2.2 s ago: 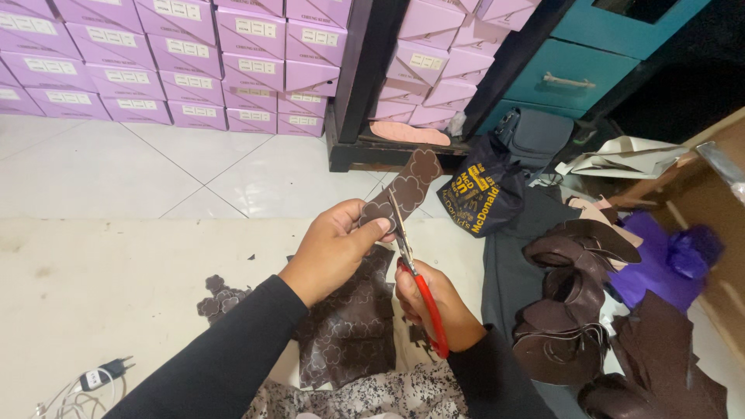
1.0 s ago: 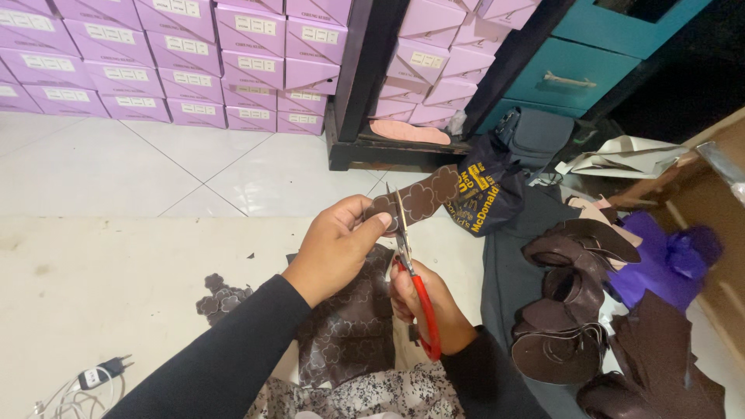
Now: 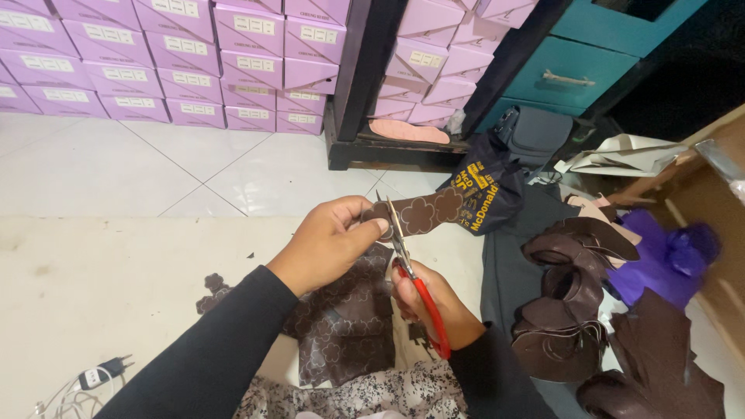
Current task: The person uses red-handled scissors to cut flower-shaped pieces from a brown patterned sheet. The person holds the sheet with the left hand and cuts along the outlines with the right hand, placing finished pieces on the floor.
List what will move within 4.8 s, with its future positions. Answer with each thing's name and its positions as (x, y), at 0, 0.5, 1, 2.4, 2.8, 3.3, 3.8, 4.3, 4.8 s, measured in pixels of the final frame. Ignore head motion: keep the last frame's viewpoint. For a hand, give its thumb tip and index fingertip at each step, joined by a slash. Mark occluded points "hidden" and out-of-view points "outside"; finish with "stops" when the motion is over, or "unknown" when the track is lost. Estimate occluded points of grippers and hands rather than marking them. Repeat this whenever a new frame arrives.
brown strip with flower outlines: (417, 214) (416, 213) (424, 215) (414, 209) (409, 203) (408, 208) (408, 201) stops

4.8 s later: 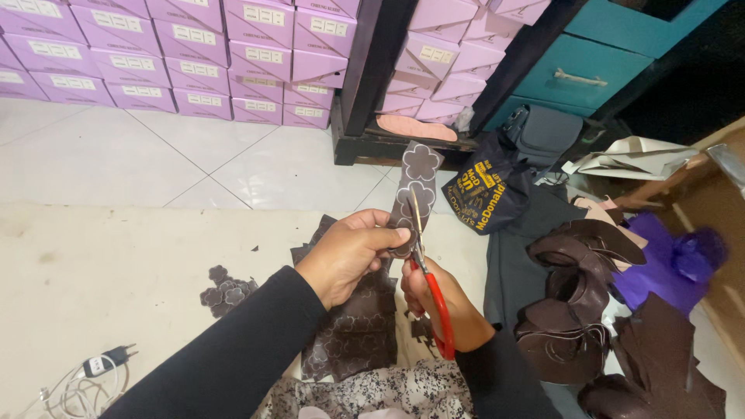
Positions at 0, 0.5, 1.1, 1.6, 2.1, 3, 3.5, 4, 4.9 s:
brown strip with flower outlines: (414, 194) (413, 194) (419, 199) (421, 203) (418, 209) (439, 202) (438, 215) (435, 218) (443, 238)
left hand: (403, 232)/(403, 230) (401, 230)/(401, 229) (402, 231)/(407, 227) (398, 230)/(402, 230) (387, 234)/(390, 235) (404, 218)/(409, 224) (399, 221)/(404, 227) stops
right hand: (420, 270)/(407, 283) (415, 269)/(404, 283) (418, 272)/(404, 284) (415, 273)/(407, 283) (411, 275)/(412, 297) (410, 259)/(403, 279) (409, 261)/(398, 283) stops

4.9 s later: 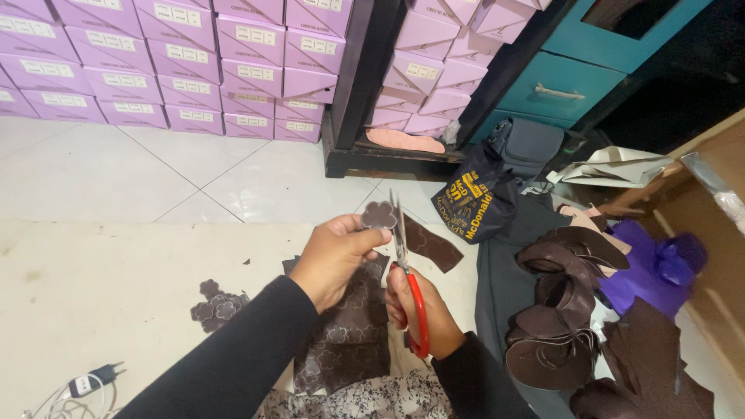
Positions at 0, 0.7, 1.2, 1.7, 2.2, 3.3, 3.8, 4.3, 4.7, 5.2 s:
brown strip with flower outlines: (431, 244) (424, 257) (420, 253) (416, 254) (417, 263) (407, 258) (408, 258) (409, 258) (410, 258) (424, 251)
brown flower-shaped cutout: (378, 216) (380, 219) (376, 217) (371, 218) (377, 222) (369, 220) (375, 225) (379, 234) (379, 241) (382, 250)
left hand: (385, 230)/(385, 231) (385, 231)/(380, 240) (380, 227)/(366, 238) (376, 226)/(363, 238) (384, 230)/(388, 237) (377, 228)/(376, 233) (385, 230)/(385, 233) (385, 236)/(383, 232) (386, 237)/(386, 238) (388, 241)/(385, 242)
right hand: (397, 269)/(393, 293) (397, 269)/(390, 292) (396, 271)/(394, 288) (394, 273)/(395, 295) (398, 282)/(388, 294) (395, 277)/(392, 297) (401, 276)/(391, 293) (403, 283)/(393, 296) (404, 279)/(393, 294) (403, 277)/(391, 292)

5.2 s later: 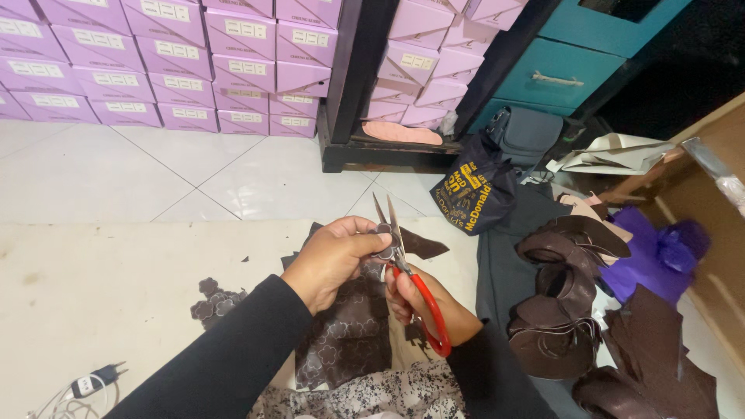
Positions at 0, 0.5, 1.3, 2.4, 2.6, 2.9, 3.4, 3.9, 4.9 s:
red-handled scissors: (407, 271) (405, 272) (407, 270) (400, 272) (400, 272) (420, 261) (421, 259) (438, 248) (441, 241)
brown strip with flower outlines: (421, 246) (419, 237) (406, 226) (395, 228) (394, 228) (360, 246) (315, 270) stops
brown flower-shaped cutout: (380, 246) (382, 243) (378, 238) (368, 235) (367, 235) (367, 232) (288, 248) (235, 305) (235, 305)
small brown scrap: hidden hidden hidden hidden hidden hidden hidden (341, 309) (345, 293)
left hand: (385, 237)/(382, 237) (389, 236)/(385, 237) (381, 234)/(384, 233) (370, 228)/(373, 234) (368, 228)/(372, 235) (365, 225)/(373, 222) (286, 247)/(284, 251) (249, 258)/(246, 245) (331, 315)/(332, 314)
right hand: (401, 273)/(389, 288) (391, 272)/(384, 286) (396, 271)/(395, 293) (389, 275)/(392, 298) (389, 274)/(394, 299) (407, 260)/(411, 289) (412, 261)/(419, 288) (428, 249)/(433, 278) (428, 249)/(439, 273)

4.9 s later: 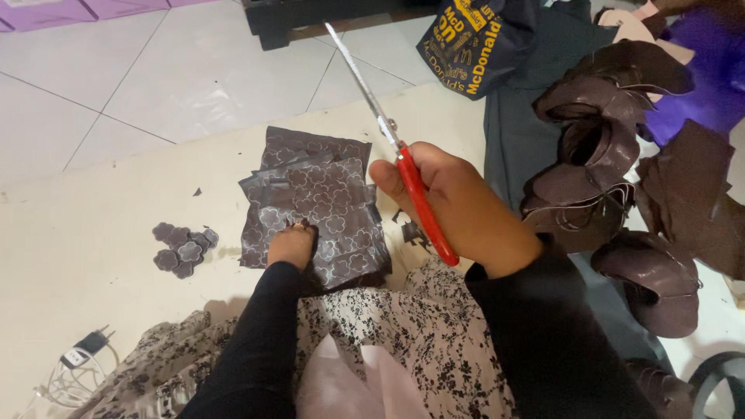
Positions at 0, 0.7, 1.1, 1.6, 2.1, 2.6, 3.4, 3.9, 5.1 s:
red-handled scissors: (400, 149) (364, 139) (377, 151) (464, 153) (451, 163) (454, 151) (415, 146) (395, 120) (330, 210)
brown strip with flower outlines: (276, 186) (276, 186) (276, 186) (276, 186) (276, 186) (276, 186) (334, 180) (326, 145) (203, 146)
small brown scrap: (303, 222) (344, 237) hidden hidden hidden hidden hidden hidden hidden
left hand: (310, 233)/(312, 230) (314, 186)/(332, 173) (247, 287)/(244, 250) (56, 406)/(53, 405) (231, 238)/(233, 216) (326, 212)/(311, 193) (336, 168)/(331, 169) (315, 154)/(305, 156) (243, 157)/(227, 167)
right hand: (378, 170)/(404, 198) (338, 175)/(351, 167) (374, 201)/(380, 179) (456, 188)/(472, 174) (446, 197)/(453, 184) (434, 182)/(467, 178) (400, 178)/(414, 170) (358, 168)/(377, 155) (304, 223)/(309, 232)

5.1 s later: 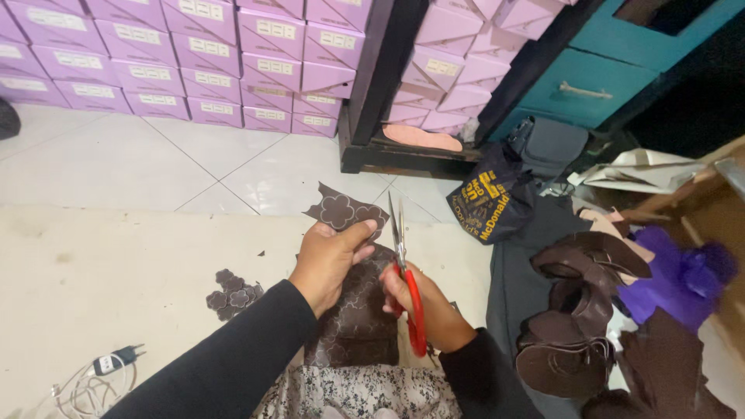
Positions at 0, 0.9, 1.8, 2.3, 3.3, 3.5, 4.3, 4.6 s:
red-handled scissors: (404, 270) (395, 279) (395, 278) (398, 282) (404, 283) (401, 287) (401, 289) (401, 294)
left hand: (368, 224)/(350, 228) (374, 231)/(363, 246) (372, 232)/(381, 246) (369, 233)/(375, 232) (376, 238)/(375, 229) (374, 237)/(371, 228) (373, 243)/(370, 230) (368, 247)/(363, 232)
right hand: (389, 272)/(382, 284) (386, 277)/(373, 294) (383, 276)/(379, 297) (384, 282)/(384, 305) (393, 285)/(387, 303) (388, 288)/(384, 306) (390, 293)/(390, 309) (388, 296)/(394, 314)

